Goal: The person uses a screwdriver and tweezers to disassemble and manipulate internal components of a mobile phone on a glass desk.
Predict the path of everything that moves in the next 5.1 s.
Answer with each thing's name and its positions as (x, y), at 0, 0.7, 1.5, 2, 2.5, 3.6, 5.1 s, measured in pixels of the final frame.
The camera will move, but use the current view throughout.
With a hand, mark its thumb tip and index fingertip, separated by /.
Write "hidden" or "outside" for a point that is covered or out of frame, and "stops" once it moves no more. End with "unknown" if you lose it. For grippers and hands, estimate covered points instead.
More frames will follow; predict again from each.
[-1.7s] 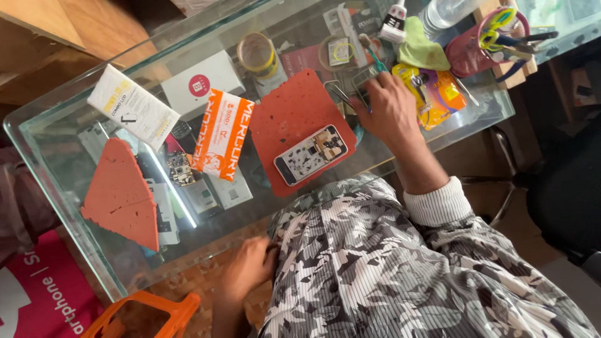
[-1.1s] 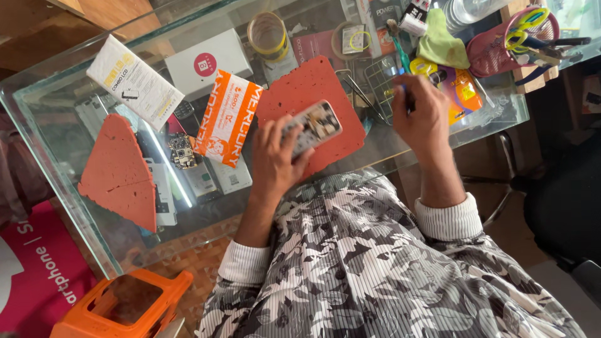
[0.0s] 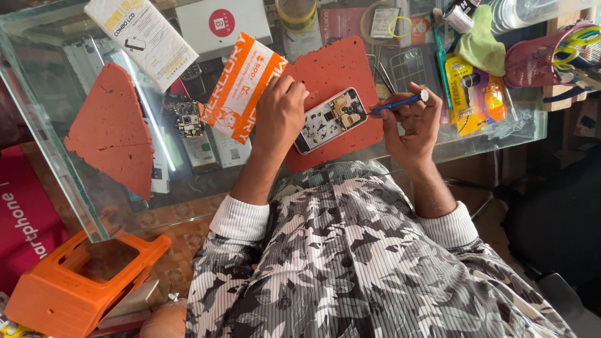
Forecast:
blue precision screwdriver: (397, 103) (382, 116) (367, 103) (364, 103) (346, 103) (358, 90) (377, 97)
left hand: (306, 93)/(300, 94) (341, 133)/(324, 103) (333, 132)/(332, 103) (333, 131)/(329, 100) (332, 131)/(326, 99) (333, 116)/(329, 101) (331, 90)/(328, 88)
right hand: (385, 112)/(412, 88) (373, 122)/(403, 110) (361, 108)/(384, 100) (356, 106)/(378, 100) (340, 112)/(348, 102) (355, 99)/(375, 76) (366, 107)/(397, 90)

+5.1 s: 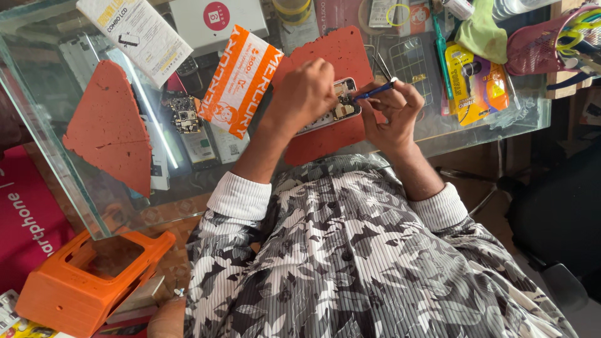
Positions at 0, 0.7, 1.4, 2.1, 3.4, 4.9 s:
blue precision screwdriver: (374, 91) (348, 100) (346, 100) (351, 92) (368, 88) (377, 94)
left hand: (327, 84)/(324, 82) (308, 69)/(307, 62) (318, 97)/(319, 90) (320, 94)/(319, 90) (341, 110)/(336, 104) (301, 70)/(296, 60)
right hand: (363, 101)/(394, 83) (346, 106)/(348, 98) (350, 108)/(351, 99) (347, 97)/(357, 76) (364, 94)/(386, 74) (368, 103)/(395, 90)

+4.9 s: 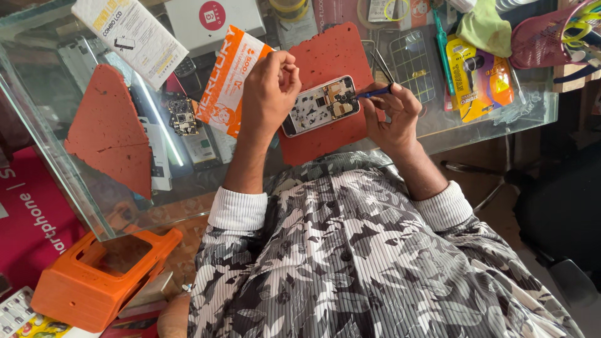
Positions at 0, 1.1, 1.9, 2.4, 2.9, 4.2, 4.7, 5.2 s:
blue precision screwdriver: (375, 92) (350, 101) (353, 96) (364, 86) (366, 100) (355, 111) (364, 102) (357, 104)
left hand: (296, 70)/(291, 60) (276, 67)/(279, 59) (342, 120)/(338, 105) (342, 119)/(339, 104) (345, 101)/(342, 98) (298, 65)/(295, 61) (296, 71)/(293, 67) (340, 120)/(335, 105)
right hand: (366, 101)/(393, 88) (349, 111)/(358, 99) (360, 101)/(359, 88) (354, 90)/(375, 63) (365, 111)/(376, 79) (353, 126)/(365, 117) (358, 99)/(375, 82) (357, 112)/(369, 95)

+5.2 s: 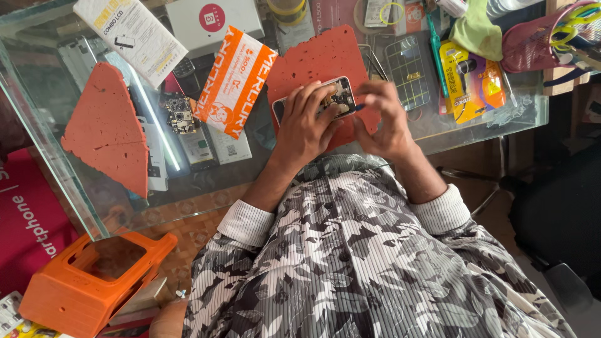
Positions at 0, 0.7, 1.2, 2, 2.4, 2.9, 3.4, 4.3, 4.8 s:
blue precision screwdriver: (359, 107) (368, 100) (395, 94) (400, 92) (402, 90) (402, 88) (404, 84) stops
left hand: (342, 122)/(337, 107) (343, 118)/(343, 109) (353, 108)/(352, 106) (346, 110)/(343, 101) (352, 105)/(348, 104) (350, 106)/(345, 109) (356, 114)/(351, 108) (351, 112)/(349, 108) (355, 107)/(351, 108)
right hand: (359, 114)/(371, 98) (361, 106)/(374, 85) (389, 100)/(416, 77) (393, 101)/(423, 75) (395, 99)/(425, 73) (394, 98)/(423, 73) (393, 93)/(433, 61) stops

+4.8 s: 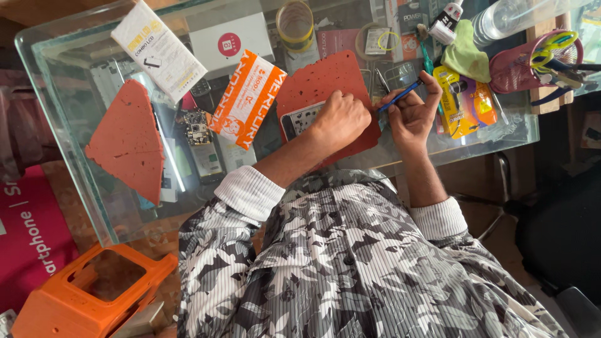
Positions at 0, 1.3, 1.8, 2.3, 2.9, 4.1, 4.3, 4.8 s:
blue precision screwdriver: (401, 95) (399, 96) (400, 97) (402, 95) (372, 118) (349, 125) (348, 127) (344, 127)
left hand: (356, 119)/(351, 120) (351, 119)/(345, 121) (354, 123)/(351, 120) (349, 125)/(347, 121) (340, 139)/(325, 105) (336, 132)/(310, 96) stops
right hand: (391, 105)/(423, 77) (391, 105)/(424, 74) (391, 106)/(424, 78) (392, 106)/(425, 75) (363, 125)/(389, 110) (340, 125)/(350, 112) (345, 128)/(348, 120) (348, 137)/(346, 126)

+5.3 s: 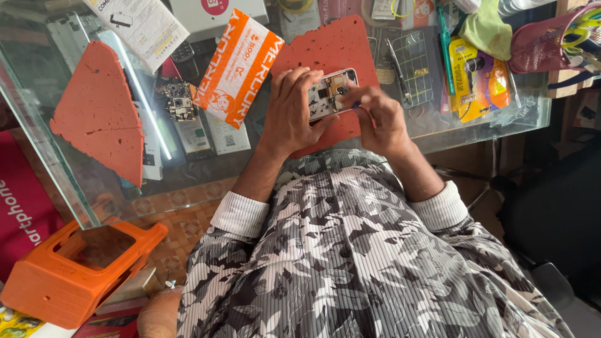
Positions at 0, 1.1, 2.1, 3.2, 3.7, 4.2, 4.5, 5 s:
opened white smartphone: (322, 96) (322, 97) (319, 98) (321, 102) (323, 103) (325, 102) (319, 109) (319, 109)
blue precision screwdriver: (356, 104) (357, 104) (400, 82) (367, 86) (356, 90) (368, 79) (364, 83) (359, 94)
left hand: (336, 115)/(316, 74) (338, 117)/(321, 80) (346, 107)/(342, 105) (313, 61)/(308, 60) (305, 64)/(309, 58) (303, 63)/(309, 55) (312, 71)/(313, 37) (301, 78)/(297, 41)
right hand: (354, 107)/(365, 94) (344, 107)/(370, 86) (388, 90)/(429, 59) (361, 92)/(377, 76) (354, 99)/(360, 85) (360, 82)/(378, 58) (358, 81)/(371, 63) (366, 101)/(365, 90)

